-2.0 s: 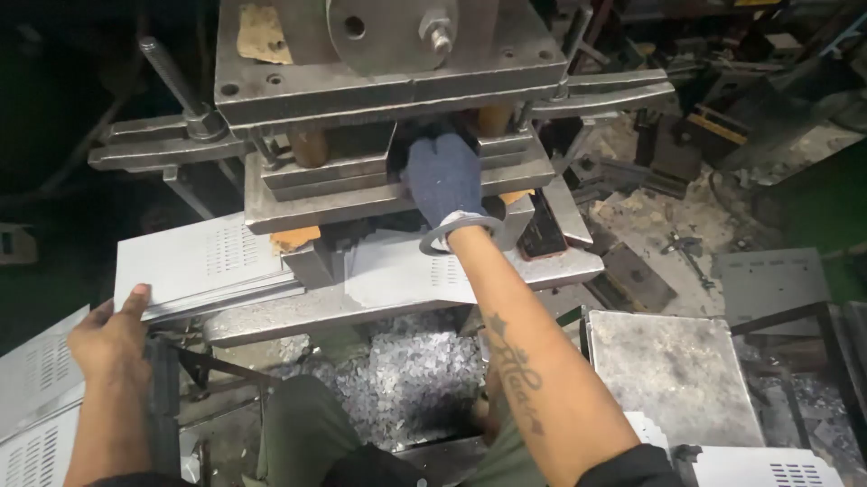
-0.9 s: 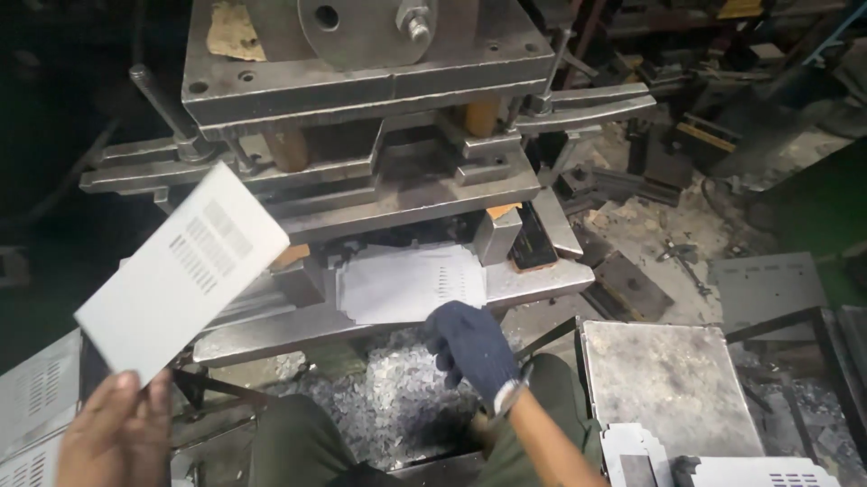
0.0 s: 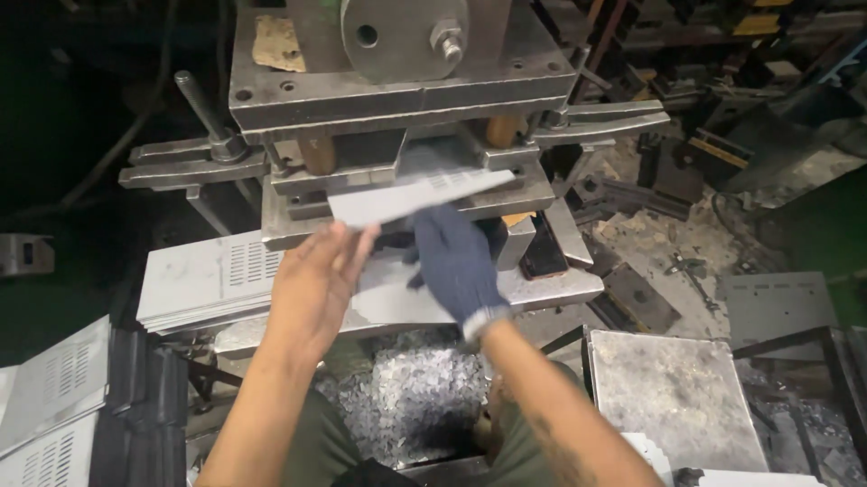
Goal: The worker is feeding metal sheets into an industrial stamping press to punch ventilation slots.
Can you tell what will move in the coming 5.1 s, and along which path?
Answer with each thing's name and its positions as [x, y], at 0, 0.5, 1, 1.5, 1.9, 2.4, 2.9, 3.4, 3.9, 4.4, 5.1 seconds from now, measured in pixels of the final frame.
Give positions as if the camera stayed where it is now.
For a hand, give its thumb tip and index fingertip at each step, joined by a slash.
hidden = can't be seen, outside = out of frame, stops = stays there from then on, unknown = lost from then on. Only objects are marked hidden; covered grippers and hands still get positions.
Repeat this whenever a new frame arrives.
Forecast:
slotted grey metal sheet: [417, 193] [422, 162] [425, 161] [424, 167] [422, 166] [417, 279] [410, 295] stops
slotted grey metal sheet: [214, 276] [214, 276] [219, 277] [216, 278] [215, 276] [197, 287] [284, 287] [427, 173] [426, 160] [424, 161] [422, 170]
left hand: [338, 230]/[353, 231] [225, 278]/[234, 272] [167, 298]/[151, 303] [165, 300]/[145, 307] [164, 298]/[142, 306] [126, 332]/[112, 333] [174, 346]/[199, 341] [310, 248]/[344, 246] [208, 292]/[219, 284] [165, 304]/[153, 316] [166, 341]/[158, 348]
right hand: [420, 219]/[409, 226] [432, 167]/[438, 180] [429, 174]/[438, 183] [431, 174]/[439, 180] [437, 182]/[442, 176] [460, 316]/[439, 317] [438, 341]/[423, 348] [415, 193]/[407, 203] [444, 165]/[447, 176] [425, 182]/[429, 179] [441, 171]/[439, 183]

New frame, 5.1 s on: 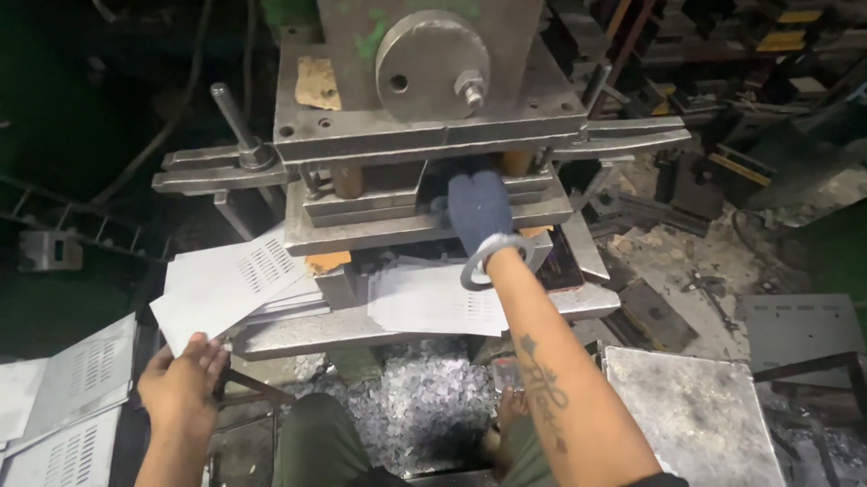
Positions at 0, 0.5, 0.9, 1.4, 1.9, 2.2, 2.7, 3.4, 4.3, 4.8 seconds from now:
slotted grey metal sheet: [440, 183] [429, 241] [443, 302] [430, 306] stops
slotted grey metal sheet: [230, 288] [195, 325] [283, 288] [444, 189] [443, 177] [441, 178] [441, 178] [434, 180] [426, 306] [426, 306]
slotted grey metal sheet: hidden [240, 286] [240, 286] [240, 286] [240, 286] [240, 286] [232, 293] [235, 294] [356, 275] [436, 176]
left hand: [192, 340]/[183, 346] [124, 395]/[144, 385] [193, 356]/[213, 351] [350, 243]/[374, 241] [244, 315]/[261, 308] [164, 322]/[150, 322] [163, 322]/[157, 336] [167, 339]/[163, 346] [244, 313]/[266, 309] [330, 264]/[353, 260]
right hand: [458, 184]/[456, 194] [476, 274]/[455, 284] [481, 326]/[466, 331] [442, 229]/[435, 225] [451, 180]/[458, 190] [440, 185]/[449, 199] [439, 188]/[447, 196] [438, 197]/[450, 194] [465, 332]/[449, 345] [427, 184]/[434, 194]

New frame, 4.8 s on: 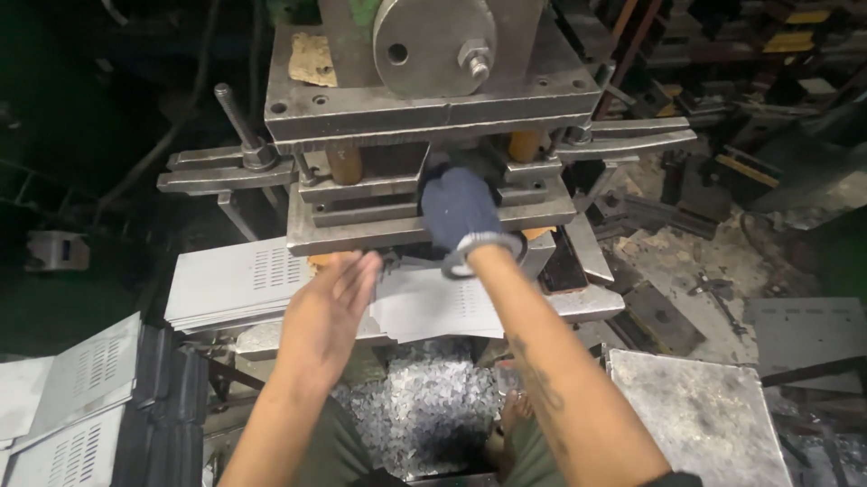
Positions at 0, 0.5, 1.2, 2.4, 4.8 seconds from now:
slotted grey metal sheet: [440, 173] [439, 170] [441, 182] [430, 227] [436, 302]
slotted grey metal sheet: [238, 281] [238, 281] [221, 288] [185, 340] [448, 167]
left hand: [334, 261]/[357, 257] [197, 321]/[199, 314] [155, 328]/[146, 336] [110, 417]/[109, 425] unknown
right hand: [431, 181]/[438, 190] [445, 185]/[454, 193] [451, 188]/[455, 196] [461, 243]/[439, 253] [444, 185]/[449, 189]

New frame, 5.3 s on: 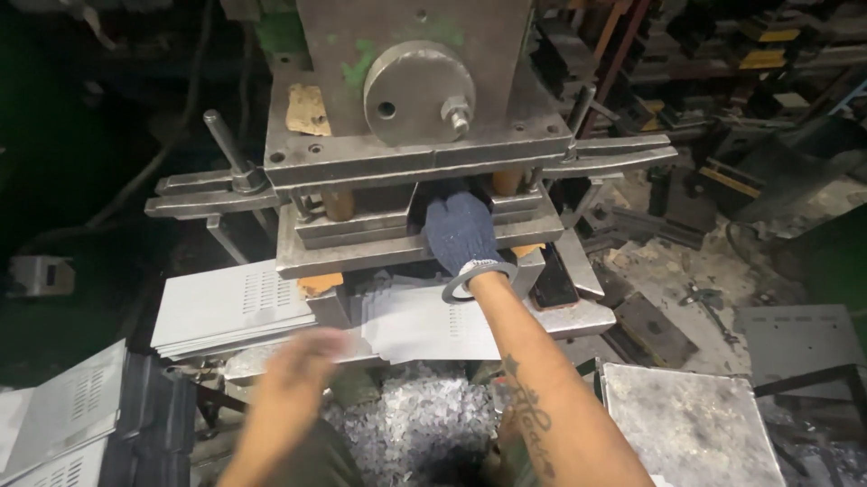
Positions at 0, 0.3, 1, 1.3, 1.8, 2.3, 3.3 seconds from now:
slotted grey metal sheet: [431, 203] [428, 201] [437, 321] stops
slotted grey metal sheet: [230, 303] [228, 309] [218, 321] [214, 321] [146, 354] [427, 278] [418, 259]
slotted grey metal sheet: hidden hidden hidden hidden [257, 320] [257, 320] [223, 326]
left hand: [327, 367]/[339, 345] [170, 348]/[148, 347] [127, 369]/[133, 371] [120, 385]/[122, 390] [51, 390]/[79, 387] [323, 308]/[336, 303] [236, 316]/[224, 309]
right hand: [437, 216]/[441, 214] [444, 208]/[442, 208] [471, 343]/[451, 349] [468, 353]/[455, 373] [473, 368]/[458, 383] [425, 329]/[403, 337] [471, 251]/[447, 266]

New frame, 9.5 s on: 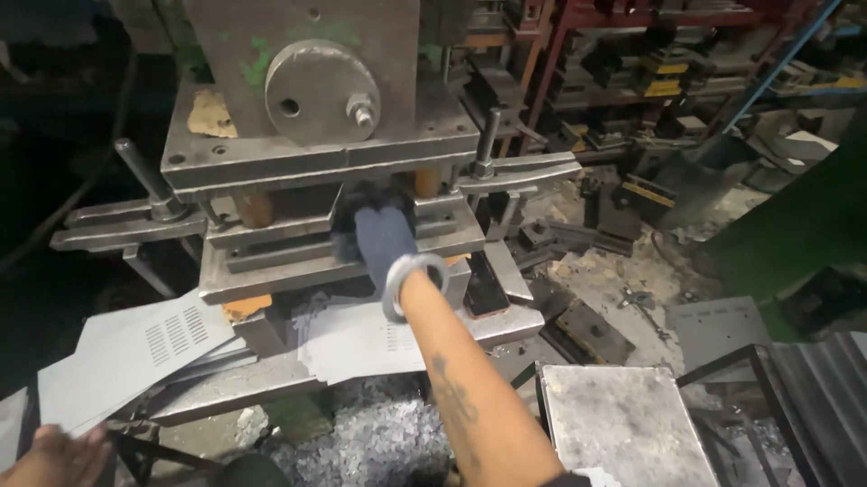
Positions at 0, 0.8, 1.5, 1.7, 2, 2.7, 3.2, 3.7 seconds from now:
slotted grey metal sheet: [355, 206] [374, 336] [335, 349] stops
slotted grey metal sheet: [135, 361] [125, 377] [138, 360] [145, 351] [333, 263] [343, 269] [341, 272] [365, 204]
left hand: [52, 410]/[76, 420] [41, 460]/[51, 465] unknown
right hand: [364, 217]/[361, 217] [400, 349]/[388, 362] [406, 373]/[397, 391] [388, 372]/[374, 384] [348, 338]/[334, 341] [360, 310]/[346, 320] [367, 314]/[353, 323] [360, 225]/[363, 232]

